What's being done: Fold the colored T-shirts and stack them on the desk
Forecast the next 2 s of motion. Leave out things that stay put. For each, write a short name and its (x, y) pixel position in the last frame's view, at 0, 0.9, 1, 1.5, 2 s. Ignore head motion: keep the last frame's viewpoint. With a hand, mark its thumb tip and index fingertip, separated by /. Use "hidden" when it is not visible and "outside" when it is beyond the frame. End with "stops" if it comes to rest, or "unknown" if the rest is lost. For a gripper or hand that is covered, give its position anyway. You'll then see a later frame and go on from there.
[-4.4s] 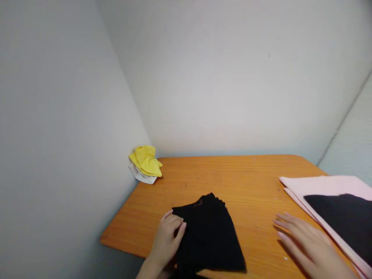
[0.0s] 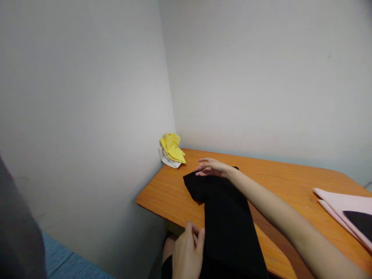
black printed T-shirt: (227, 221) (226, 211) (227, 213) (230, 213) (228, 221)
left hand: (198, 231)/(198, 235) (197, 170)/(195, 172) (203, 167)/(202, 169) (229, 194)/(231, 187) (200, 248)/(215, 219)
right hand: (201, 167)/(199, 163) (203, 206)/(209, 189) (202, 211)/(209, 193) (211, 266)/(205, 220) outside/(249, 245)

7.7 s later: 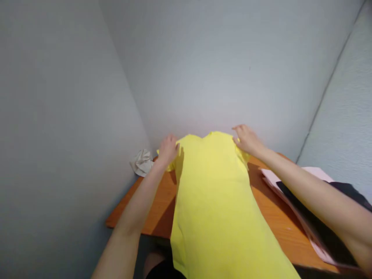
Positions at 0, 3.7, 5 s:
yellow T-shirt: (218, 205) (199, 205) (196, 196)
left hand: (179, 144)/(177, 140) (166, 229)/(167, 236) (173, 163)/(171, 164)
right hand: (234, 139)/(233, 130) (186, 173)/(188, 166) (180, 177)/(182, 167)

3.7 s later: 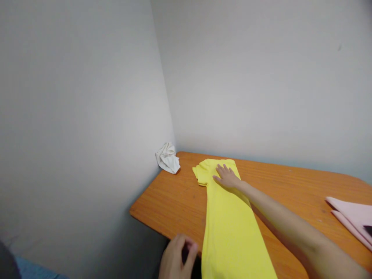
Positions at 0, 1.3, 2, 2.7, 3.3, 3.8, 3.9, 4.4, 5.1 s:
yellow T-shirt: (231, 221) (228, 205) (237, 213) (250, 242) (227, 198) (227, 193) (227, 194) (235, 220) (242, 232)
left hand: (196, 242)/(195, 251) (200, 163)/(197, 163) (227, 181)/(226, 173) (206, 249)/(217, 232) (207, 185)/(209, 186) (209, 190)/(212, 189) (210, 188)/(213, 188) (210, 188)/(219, 182) (202, 256)/(219, 255)
right hand: (214, 177)/(216, 169) (207, 181)/(210, 169) (198, 256)/(195, 231) (261, 231)/(250, 211) (204, 161)/(207, 161) (207, 159)/(208, 161) (207, 159)/(208, 160) (210, 167)/(207, 159) outside/(258, 278)

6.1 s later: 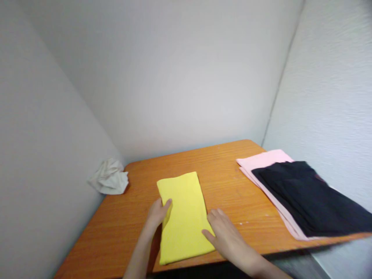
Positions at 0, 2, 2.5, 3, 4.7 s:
yellow T-shirt: (184, 217) (230, 175) stops
white T-shirt: (109, 177) (141, 198) (167, 238) (152, 256) (190, 191)
left hand: (174, 200)/(171, 203) (169, 223)/(172, 213) (133, 251)/(138, 248) (190, 252)/(190, 252) (82, 152)/(88, 144)

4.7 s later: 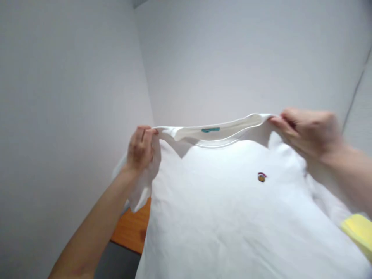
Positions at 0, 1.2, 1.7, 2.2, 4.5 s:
white T-shirt: (232, 209) (214, 240) (233, 253) (197, 234) (207, 245)
left hand: (153, 135)/(156, 131) outside unknown
right hand: (265, 123)/(279, 127) (273, 186)/(281, 186) (278, 179)/(284, 183) (209, 150)/(211, 150) (199, 189)/(204, 181)

